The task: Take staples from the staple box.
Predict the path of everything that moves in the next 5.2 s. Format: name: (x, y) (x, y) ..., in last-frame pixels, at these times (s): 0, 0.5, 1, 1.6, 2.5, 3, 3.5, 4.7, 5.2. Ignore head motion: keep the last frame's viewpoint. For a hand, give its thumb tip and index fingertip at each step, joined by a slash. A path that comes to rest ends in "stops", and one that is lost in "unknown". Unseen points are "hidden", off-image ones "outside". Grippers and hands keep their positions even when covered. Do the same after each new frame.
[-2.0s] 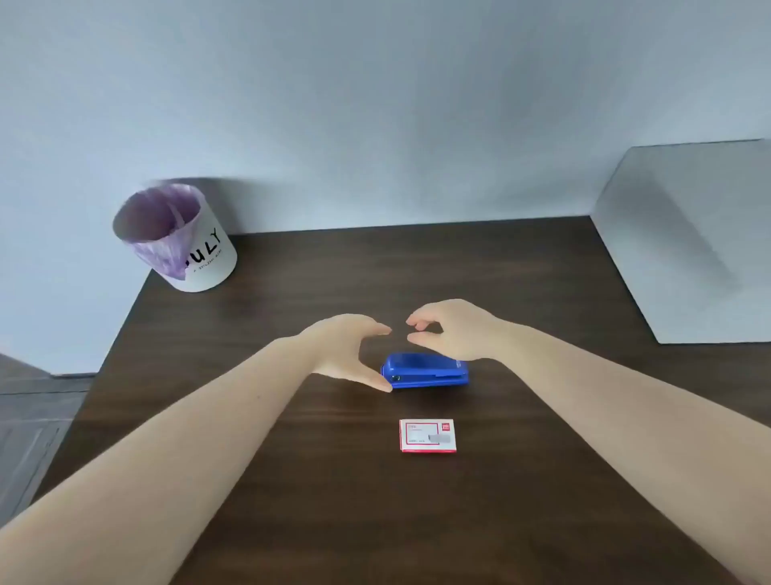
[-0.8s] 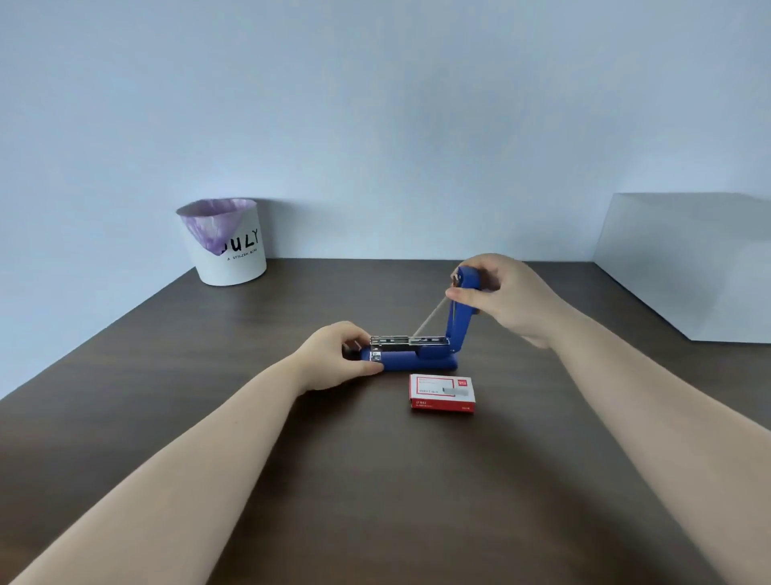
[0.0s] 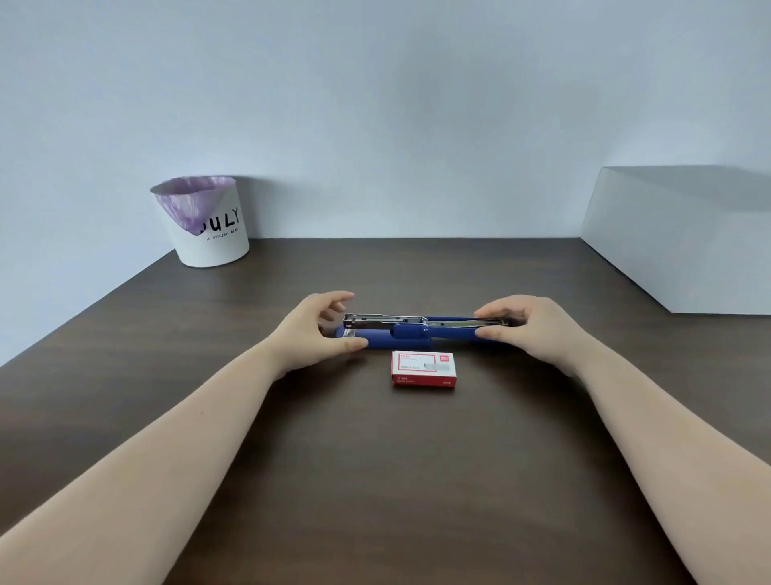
red and white staple box: (424, 369) (424, 369) (423, 359) (404, 346) (388, 345) (388, 345) (387, 349) (392, 363) (393, 365)
silver strip of staples: hidden hidden hidden hidden hidden (435, 364) (429, 334) stops
left hand: (363, 341)/(356, 300) (437, 393)/(429, 342) (421, 379)/(418, 342) (400, 363)/(398, 325) (380, 355)/(381, 322) (381, 355)/(382, 323) (378, 360)/(380, 328) (383, 378)/(384, 345) (388, 379)/(387, 346)
right hand: (478, 333)/(475, 317) (454, 337)/(451, 331) (439, 354)/(432, 346) (431, 378)/(426, 334) (432, 367)/(424, 330) (436, 361)/(427, 362) (432, 342)/(432, 338) stops

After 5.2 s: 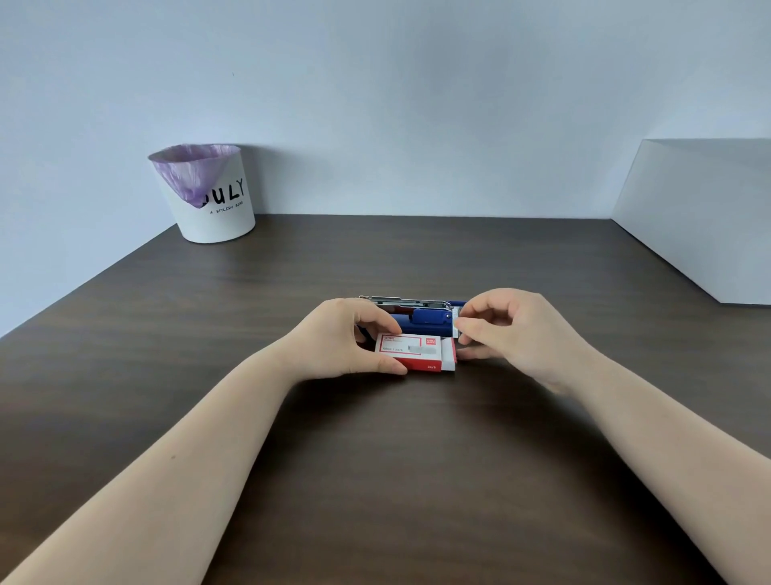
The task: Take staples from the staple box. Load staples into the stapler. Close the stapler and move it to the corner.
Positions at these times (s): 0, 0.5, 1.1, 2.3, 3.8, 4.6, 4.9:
blue stapler: (411, 316) (411, 316) (411, 316) (394, 318) (397, 319) (409, 318) (398, 315)
silver strip of staples: (455, 322) (455, 327) (423, 288) (398, 303) hidden hidden hidden
left hand: (407, 368)/(405, 332) (412, 375)/(408, 336) (414, 380)/(404, 329) (360, 326)/(362, 301) stops
right hand: (458, 324)/(457, 323) (458, 327)/(457, 324) (430, 294)/(426, 290) (399, 301)/(397, 298) (405, 293)/(391, 288) (449, 278)/(445, 240) (379, 303)/(363, 268)

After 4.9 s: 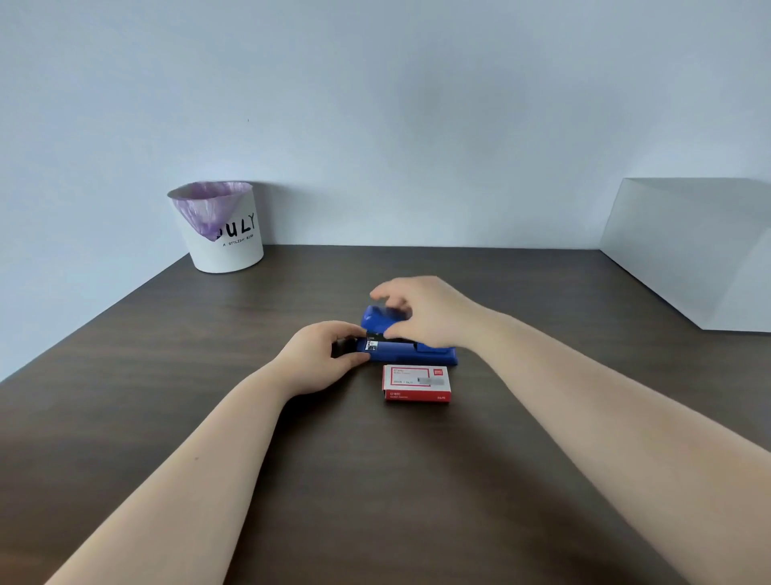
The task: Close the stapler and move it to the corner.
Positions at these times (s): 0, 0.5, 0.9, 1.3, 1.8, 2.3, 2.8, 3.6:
blue stapler: (404, 343) (407, 339) (428, 327) (560, 294) (620, 262) (629, 255) (627, 252) (644, 250)
left hand: (366, 352)/(369, 330) (359, 351)/(367, 332) (375, 286)/(364, 305) (493, 284)/(484, 291) (571, 295)/(561, 300) (574, 293)/(567, 301) (576, 293)/(567, 301) (585, 307)/(577, 315)
right hand: (386, 331)/(371, 299) (422, 340)/(418, 323) (444, 328)/(448, 319) (571, 302)/(584, 304) (630, 278)/(636, 277) (633, 282)/(631, 276) (627, 283)/(629, 279) (649, 331)/(639, 336)

